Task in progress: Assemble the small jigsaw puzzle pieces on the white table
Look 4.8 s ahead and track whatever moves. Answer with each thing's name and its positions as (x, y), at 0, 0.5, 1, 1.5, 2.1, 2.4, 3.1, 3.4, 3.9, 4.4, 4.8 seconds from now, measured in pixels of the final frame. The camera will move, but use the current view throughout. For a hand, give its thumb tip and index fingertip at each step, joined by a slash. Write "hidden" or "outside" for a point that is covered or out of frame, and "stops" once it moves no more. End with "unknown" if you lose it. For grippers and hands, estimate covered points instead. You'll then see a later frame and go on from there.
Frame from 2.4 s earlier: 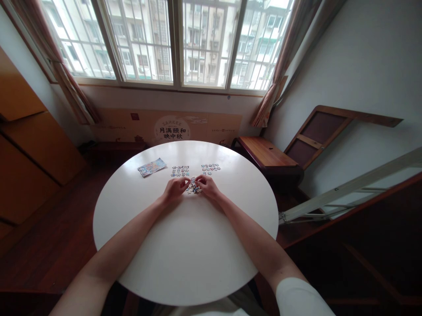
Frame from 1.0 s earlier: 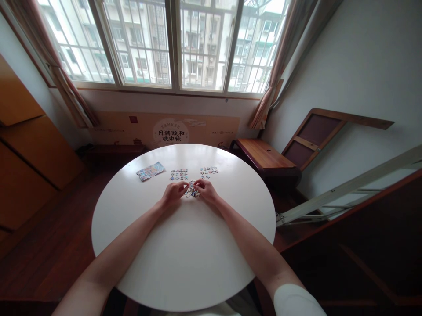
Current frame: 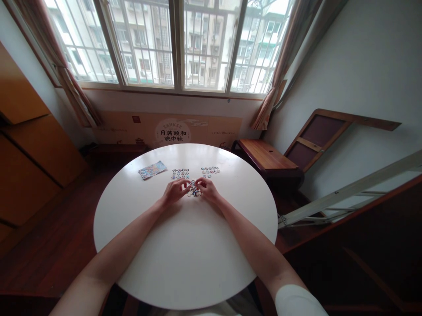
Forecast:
small jigsaw piece: hidden (193, 182) (170, 183) (170, 185) (173, 182) stops
left hand: (190, 187)/(191, 184) (189, 187)/(191, 185) (170, 184)/(168, 183) (169, 186)/(171, 185) (173, 183)/(172, 183) (173, 183)/(172, 183) (172, 181)/(171, 180) (179, 178)/(179, 179) (188, 188)/(190, 184) stops
right hand: (195, 185)/(195, 185) (195, 185)/(193, 185) (197, 185)/(193, 184) (196, 185)/(194, 186) (195, 186)/(193, 186) (196, 186)/(193, 187) (199, 182)/(196, 183) (204, 180)/(202, 179) (202, 185)/(201, 185) (201, 188)/(201, 187) (201, 188)/(202, 188)

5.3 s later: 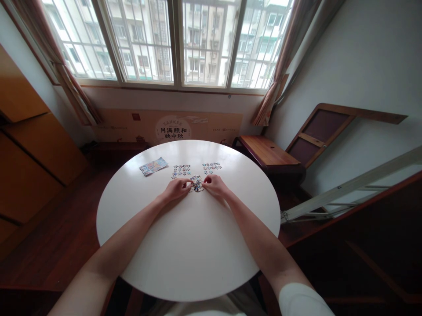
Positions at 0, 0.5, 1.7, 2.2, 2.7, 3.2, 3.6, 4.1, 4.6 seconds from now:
right hand: (202, 184)/(204, 184) (195, 184)/(197, 182) (198, 184)/(196, 183) (199, 179)/(198, 177) (197, 181)/(196, 181) stops

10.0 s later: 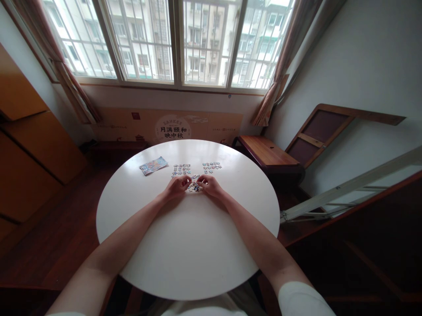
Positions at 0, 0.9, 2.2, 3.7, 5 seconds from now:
small jigsaw piece: hidden (197, 183) (209, 173) (214, 172) (214, 172)
left hand: (191, 183)/(191, 184) (191, 183)/(191, 183) (189, 181)/(192, 175) (189, 183)/(192, 182) (189, 183)/(193, 183)
right hand: (197, 183)/(197, 183) (197, 183)/(197, 183) (211, 173)/(210, 174) (217, 175)/(215, 173) (216, 175)/(214, 172)

